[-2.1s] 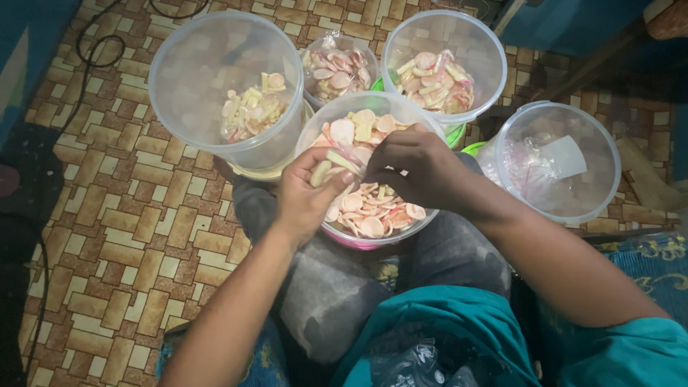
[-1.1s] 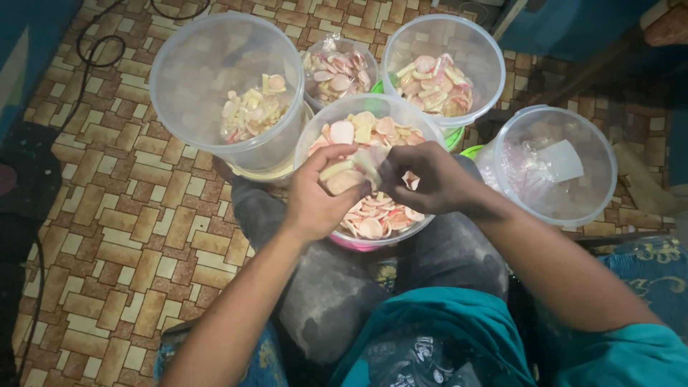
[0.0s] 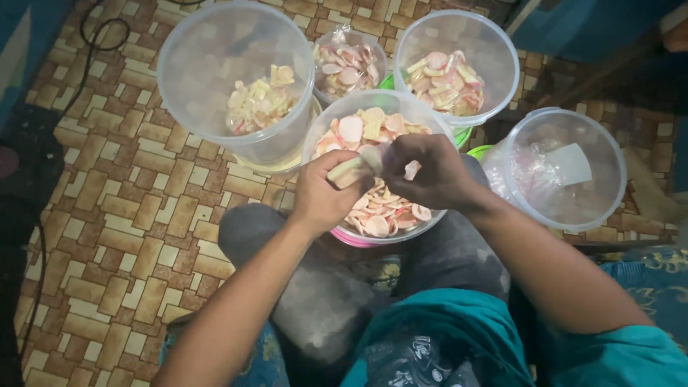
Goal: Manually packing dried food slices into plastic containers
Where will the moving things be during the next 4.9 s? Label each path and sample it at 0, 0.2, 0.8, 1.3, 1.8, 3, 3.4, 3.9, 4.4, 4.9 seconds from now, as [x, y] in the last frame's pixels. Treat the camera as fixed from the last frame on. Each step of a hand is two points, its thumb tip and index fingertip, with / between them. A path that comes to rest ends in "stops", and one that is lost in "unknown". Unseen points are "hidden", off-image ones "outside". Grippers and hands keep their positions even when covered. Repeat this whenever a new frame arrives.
small clear zip bag with yellow sticks and slices: [357, 169] [357, 171] [353, 180] [360, 186] [326, 150] [346, 160] [344, 164] [347, 171] [345, 175] [354, 182]
pale yellow dried stick: [371, 159] [370, 162] [360, 163] [345, 152] [330, 142] [321, 163] [324, 166] [329, 168] hidden hidden
long pale yellow dried stick: hidden hidden hidden hidden hidden [378, 139] [378, 145] [369, 153] [358, 150] [356, 154]
left hand: [366, 178]/[364, 159] [368, 187]/[364, 159] [352, 175]/[359, 156] [356, 164]/[360, 148] [308, 131]/[307, 119] [344, 156]/[340, 139] [347, 162]/[346, 143] [348, 166]/[347, 150] [345, 157]/[339, 135] [353, 160]/[353, 141]
right hand: [385, 177]/[395, 178] [384, 173]/[391, 174] [374, 175]/[377, 166] [372, 167]/[368, 168] [390, 182]/[388, 174] [405, 144]/[399, 140] [403, 146]/[397, 147] [392, 154]/[389, 153] [377, 165]/[376, 145] [377, 158]/[371, 147]

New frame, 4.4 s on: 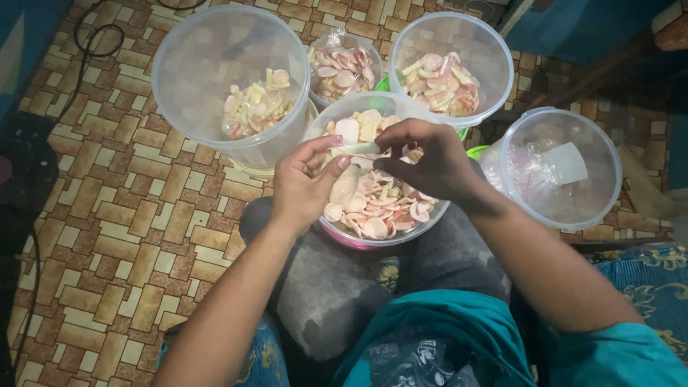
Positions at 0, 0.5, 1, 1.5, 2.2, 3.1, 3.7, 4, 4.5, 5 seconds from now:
small clear zip bag with yellow sticks and slices: [344, 175] [353, 181] [352, 182] [356, 190] [359, 197] [367, 214] [362, 212] [368, 212] [361, 189] [360, 174]
pale yellow dried stick: hidden hidden hidden hidden hidden [353, 226] [343, 224] [353, 223] [349, 205] [348, 191]
long pale yellow dried stick: [357, 149] [354, 153] [348, 157] hidden hidden hidden hidden hidden hidden [361, 164]
left hand: [343, 157]/[337, 135] [351, 159]/[352, 141] [350, 161]/[349, 147] [357, 166]/[358, 148] [357, 173]/[367, 175] [362, 192]/[367, 181] [352, 190]/[363, 188] [357, 187]/[366, 185] [358, 171]/[360, 151] [350, 173]/[338, 149]
right hand: [376, 164]/[375, 144] [376, 158]/[370, 146] [372, 158]/[368, 152] [377, 153]/[385, 154] [381, 170]/[387, 164] [381, 176]/[389, 171] [379, 182]/[387, 177] [384, 174]/[390, 169] [369, 182]/[372, 181] [374, 169]/[382, 173]

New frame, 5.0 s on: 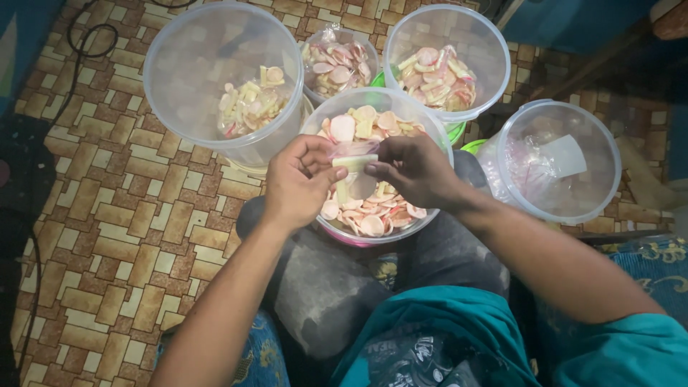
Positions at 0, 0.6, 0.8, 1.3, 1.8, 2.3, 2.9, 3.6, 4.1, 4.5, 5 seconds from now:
small clear zip bag with yellow sticks and slices: [354, 172] [355, 171] [353, 172] [353, 169] [353, 167] [357, 174] [356, 180] [351, 188] [353, 193] [357, 192] [362, 192]
left hand: [344, 171]/[331, 147] [342, 161]/[333, 132] [347, 163]/[337, 140] [338, 160]/[320, 129] [337, 159]/[333, 136] [347, 168]/[350, 145] [354, 179]/[360, 150] [348, 191]/[340, 151] [338, 187]/[341, 155] [348, 190]/[349, 160] [360, 183]/[361, 168]
right hand: [368, 166]/[376, 170] [363, 166]/[378, 170] [363, 169]/[379, 169] [365, 159]/[370, 151] [370, 166]/[371, 156] [369, 171]/[365, 171] [367, 174]/[363, 175] [369, 183]/[357, 181] [365, 184]/[361, 181] [365, 184]/[364, 183] [375, 182]/[372, 186]

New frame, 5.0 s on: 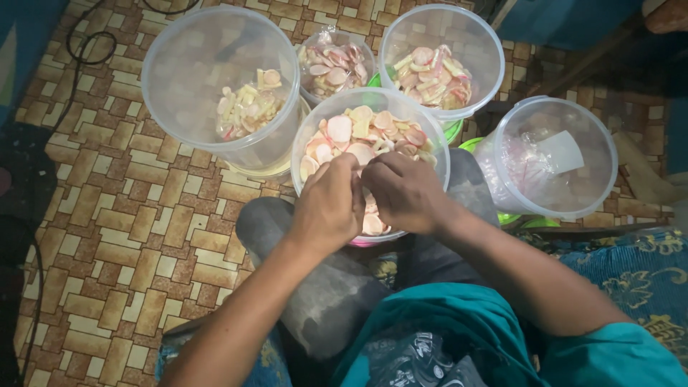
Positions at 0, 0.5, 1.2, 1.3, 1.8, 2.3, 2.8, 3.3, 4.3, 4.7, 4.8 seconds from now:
small clear zip bag with yellow sticks and slices: [359, 189] [364, 189] [381, 183] [380, 183] [374, 196] [377, 204] [380, 213] [370, 195] [427, 150] [417, 111] [432, 84]
pale yellow dried stick: hidden hidden hidden hidden hidden hidden hidden hidden [412, 140] [401, 103] [410, 84]
long pale yellow dried stick: hidden hidden [383, 178] [382, 179] hidden hidden hidden [363, 197] [442, 152] [432, 113] [440, 82]
left hand: [357, 180]/[358, 165] [350, 190]/[346, 160] [343, 182]/[334, 152] [357, 181]/[340, 154] [362, 187]/[356, 168] [374, 209]/[370, 195] [367, 209]/[366, 204] [340, 185]/[333, 171] [422, 156]/[410, 125] [413, 118]/[403, 83] [422, 98]/[417, 66]
right hand: [372, 179]/[369, 183] [382, 182]/[368, 179] [412, 168]/[409, 175] [413, 175]/[408, 183] [386, 195]/[391, 180] [373, 202]/[375, 201] [396, 206]/[391, 207] [405, 200]/[403, 186] [458, 140]/[454, 148] [609, 73]/[627, 56] outside

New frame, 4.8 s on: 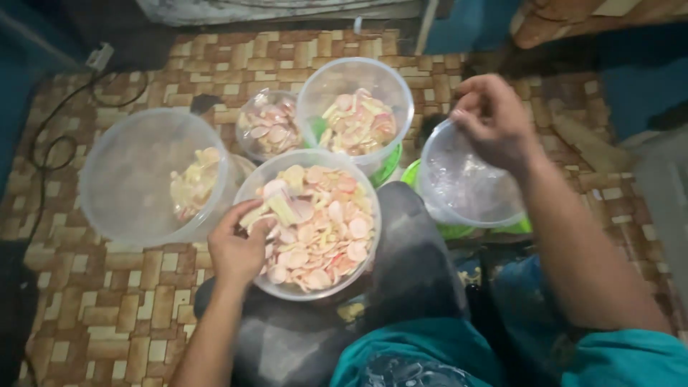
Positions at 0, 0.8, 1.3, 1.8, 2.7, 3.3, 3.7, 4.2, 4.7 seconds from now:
small clear zip bag with red strip: hidden hidden hidden [442, 150] [407, 149] [320, 229] [284, 271] [284, 272] [269, 264]
left hand: [271, 221]/[256, 200] [439, 182]/[454, 167] [428, 189]/[434, 190] [441, 154]/[443, 151] [400, 152]/[401, 151] [311, 230]/[307, 232] [281, 275]/[276, 273] [276, 284]/[274, 271] [267, 282]/[261, 256]
right hand: [454, 114]/[460, 87] [472, 129]/[469, 120] [459, 138]/[456, 135] [446, 166]/[443, 137] [433, 147]/[437, 142] [331, 240]/[328, 230] [287, 272]/[287, 266] [289, 262]/[292, 270] [268, 257]/[279, 262]

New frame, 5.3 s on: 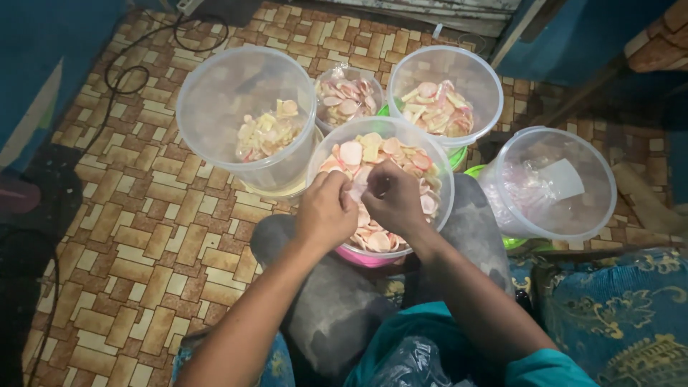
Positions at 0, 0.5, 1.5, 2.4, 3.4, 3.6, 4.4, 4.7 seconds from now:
small clear zip bag with red strip: [358, 188] [365, 197] [338, 180] [350, 192] [346, 197] [346, 187] [331, 171] [336, 172]
round pink dried slice: hidden hidden hidden [351, 185] hidden hidden [321, 182] [323, 184]
left hand: [345, 196]/[348, 187] [355, 210]/[361, 174] [332, 192]/[324, 167] [354, 211]/[348, 177] [353, 175]/[357, 171] [349, 187]/[341, 160] [319, 160]/[313, 149] [323, 165]/[311, 148]
right hand: [370, 191]/[369, 181] [369, 197]/[366, 187] [403, 211]/[410, 196] [360, 188]/[363, 181] [348, 210]/[350, 206] [358, 187]/[356, 186] [365, 220]/[364, 215] [377, 205]/[379, 191]

